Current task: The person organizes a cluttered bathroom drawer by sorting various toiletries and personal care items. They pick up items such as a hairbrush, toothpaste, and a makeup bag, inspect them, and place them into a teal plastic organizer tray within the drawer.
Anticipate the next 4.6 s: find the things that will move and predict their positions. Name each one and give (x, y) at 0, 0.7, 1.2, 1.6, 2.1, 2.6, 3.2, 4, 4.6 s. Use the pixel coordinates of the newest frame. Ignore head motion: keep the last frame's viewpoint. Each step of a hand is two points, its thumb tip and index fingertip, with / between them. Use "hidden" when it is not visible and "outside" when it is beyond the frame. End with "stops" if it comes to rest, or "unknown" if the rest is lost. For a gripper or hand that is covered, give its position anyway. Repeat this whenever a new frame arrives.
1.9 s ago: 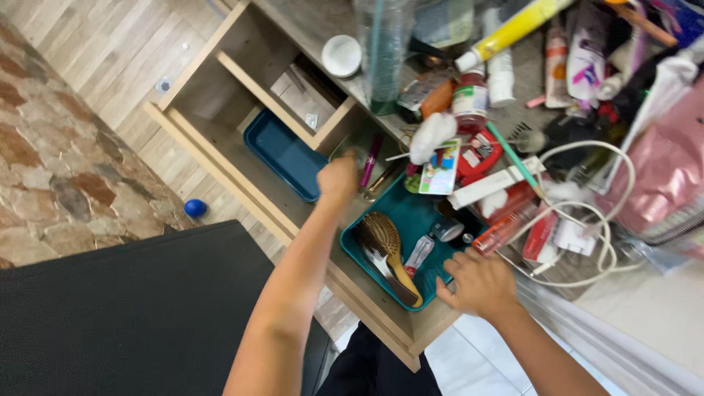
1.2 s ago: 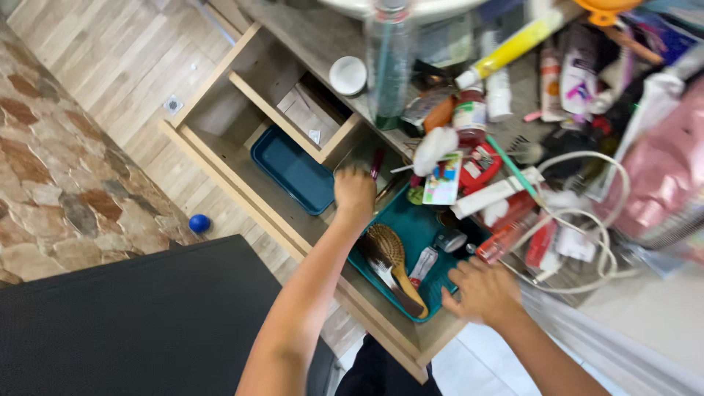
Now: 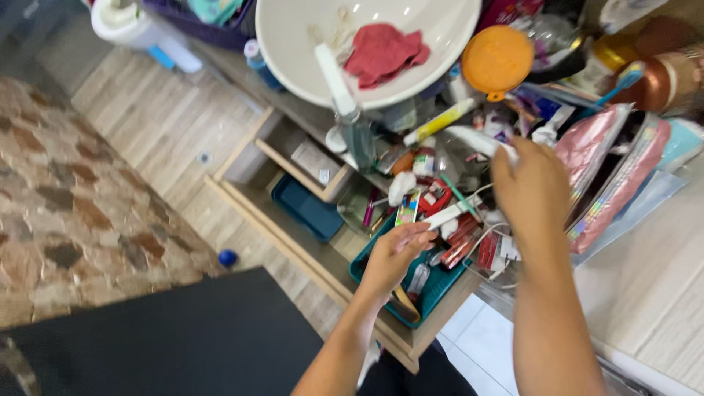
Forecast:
small white bottle: (480, 141) (341, 224) (353, 200) (352, 200) hidden hidden hidden hidden hidden
white cream jar: (461, 88) (461, 88) (461, 88) (461, 88) (476, 92) (440, 217) (415, 299) (411, 285) (398, 264)
orange plastic lid: (497, 61) (497, 61) (497, 61) (497, 61) (506, 49) (470, 75) stops
round silver tin lid: hidden hidden hidden hidden hidden (444, 203) (406, 301) (446, 283) hidden
small blue Nivea tin: hidden hidden hidden hidden hidden hidden hidden (402, 273) (388, 251)
left hand: (426, 236)/(430, 226) (354, 225)/(350, 216) (356, 204)/(352, 192) (355, 218)/(333, 208) (376, 258)/(363, 239) (383, 214)/(427, 203) (365, 270)/(407, 252) (369, 253)/(415, 247) (359, 233)/(409, 233)
right hand: (500, 151)/(513, 141) (375, 273)/(385, 248) (391, 228)/(398, 216) (456, 112)/(492, 85) (464, 107)/(498, 81) (448, 252)/(463, 230) (414, 303)/(425, 274) (469, 273)/(478, 266) (468, 153)/(475, 149)

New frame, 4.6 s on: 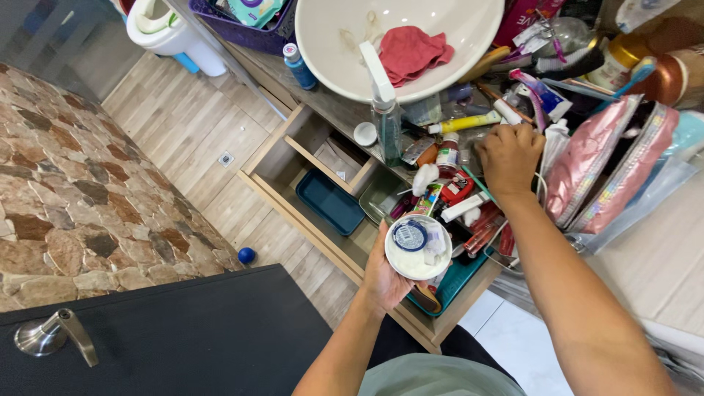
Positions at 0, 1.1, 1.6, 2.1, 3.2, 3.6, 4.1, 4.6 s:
white cream jar: (418, 247) (415, 241) (427, 249) (432, 249) (419, 240) (411, 239) (388, 247) (393, 263)
small blue Nivea tin: (409, 235) (411, 232) (423, 240) (429, 243) (480, 128) stops
left hand: (380, 221)/(427, 219) (384, 219)/(416, 211) (399, 223)/(429, 216) (405, 223)/(433, 217) (384, 215)/(417, 209) (374, 218)/(408, 212) (350, 233)/(391, 223) (355, 252)/(396, 245)
right hand: (477, 144)/(484, 140) (415, 240)/(423, 227) (428, 246)/(431, 234) (435, 252)/(441, 233) (463, 196)/(466, 191) (457, 219)/(469, 227) (518, 90)/(527, 106) (433, 283)/(415, 212)

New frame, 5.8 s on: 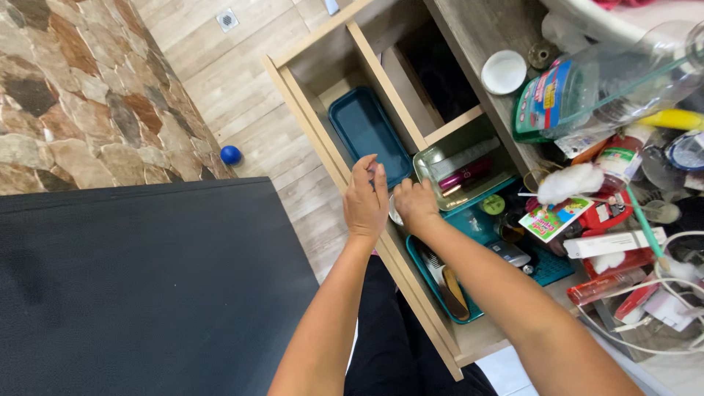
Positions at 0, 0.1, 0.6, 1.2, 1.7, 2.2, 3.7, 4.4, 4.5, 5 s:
white cream jar: (397, 209) (394, 208) (408, 208) (423, 220) stops
long white box: (614, 242) (614, 242) (614, 242) (614, 242) (642, 240) (493, 306) hidden hidden hidden hidden
left hand: (380, 168)/(372, 157) (380, 167)/(372, 156) (390, 166)/(381, 158) (563, 262)/(562, 236) (668, 278)/(701, 261) (537, 351)/(543, 319) (541, 278)/(534, 271) (676, 233)/(683, 188) (699, 225)/(702, 181) outside
right hand: (407, 208)/(402, 190) (403, 206)/(401, 190) (400, 220)/(401, 213) (685, 292)/(701, 272) (690, 302)/outside (568, 348)/(570, 318) (668, 337)/(695, 313) outside outside outside

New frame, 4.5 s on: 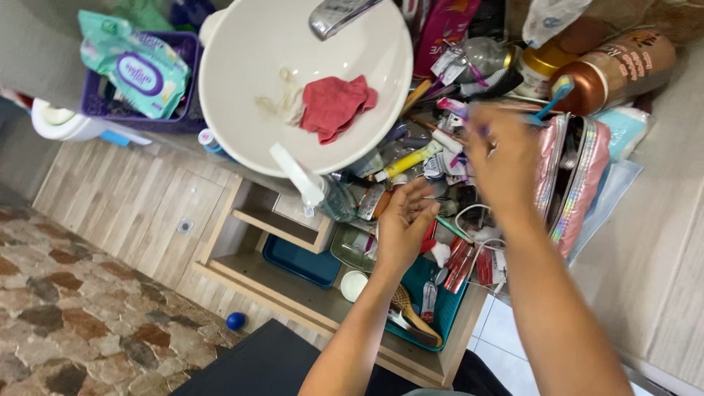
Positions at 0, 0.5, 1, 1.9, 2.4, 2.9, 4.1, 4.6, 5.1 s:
black comb with white teeth: (492, 86) (494, 79) (444, 192) (415, 331) (443, 348) (460, 374) (445, 381) outside outside
left hand: (435, 208)/(423, 181) (439, 203)/(430, 180) (383, 215)/(404, 198) (383, 330)/(394, 327) (405, 329)/(412, 325) (437, 343)/(439, 335) (426, 345)/(422, 347) (443, 360)/(452, 353) (447, 367)/(460, 368)
right hand: (472, 135)/(476, 116) (508, 84)/(520, 78) (475, 207)/(485, 194) (421, 310)/(430, 308) (443, 318)/(431, 313) (484, 236)/(480, 260) (468, 356)/(468, 351) (457, 367)/(464, 350) (462, 311)/(460, 310)

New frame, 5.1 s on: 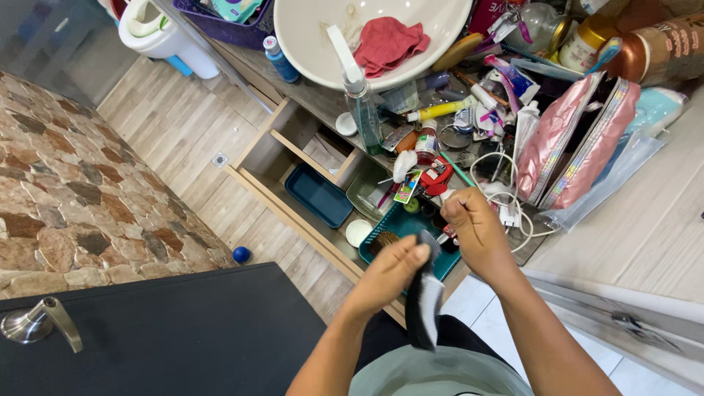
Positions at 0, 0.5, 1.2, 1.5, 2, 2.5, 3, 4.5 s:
black comb with white teeth: (425, 295) (393, 248) (375, 243) (377, 249) (382, 260) (387, 272) stops
blue and white comb: hidden hidden hidden hidden hidden (524, 101) (512, 84) (403, 183)
left hand: (424, 248)/(435, 261) (375, 230)/(375, 236) (400, 262)/(393, 260) (428, 249)/(413, 248) (463, 140)/(458, 111) (476, 111)/(477, 80) (470, 115)/(472, 90) (334, 146)/(370, 174)
right hand: (450, 207)/(448, 216) (444, 210)/(436, 211) (411, 246)/(409, 243) (412, 226)/(409, 223) (473, 95)/(473, 93) (518, 89)/(534, 85) (539, 84)/(540, 82) (441, 190)/(454, 202)

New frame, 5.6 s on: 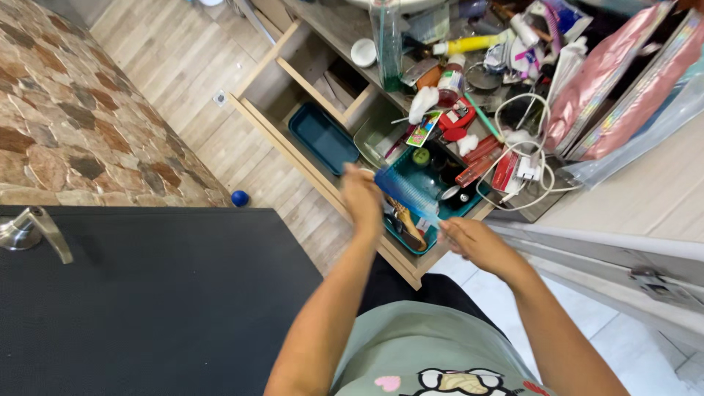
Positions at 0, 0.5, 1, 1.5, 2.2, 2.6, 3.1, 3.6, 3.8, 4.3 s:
blue and white comb: (409, 198) (391, 202) (406, 220) stops
white toothpaste tube: (568, 68) (568, 68) (568, 68) (568, 68) (568, 68) (568, 68) (560, 76) (584, 19) (525, 37) (425, 167)
left hand: (344, 164)/(367, 177) (311, 170)/(330, 184) (367, 156)/(381, 169) (471, 113)/(471, 105) (497, 84)/(495, 74) (499, 89)/(499, 75) (499, 88)/(499, 76) (492, 77)/(493, 66) (494, 75)/(493, 49) (431, 183)/(428, 176)
right hand: (445, 225)/(443, 240) (412, 222)/(414, 208) (409, 199)/(411, 199) (494, 108)/(507, 78) (590, 59)/(612, 40) (588, 66)/(607, 48) (502, 98)/(528, 84) (535, 67)/(576, 29) (528, 54)/(536, 36) (437, 161)/(434, 152)

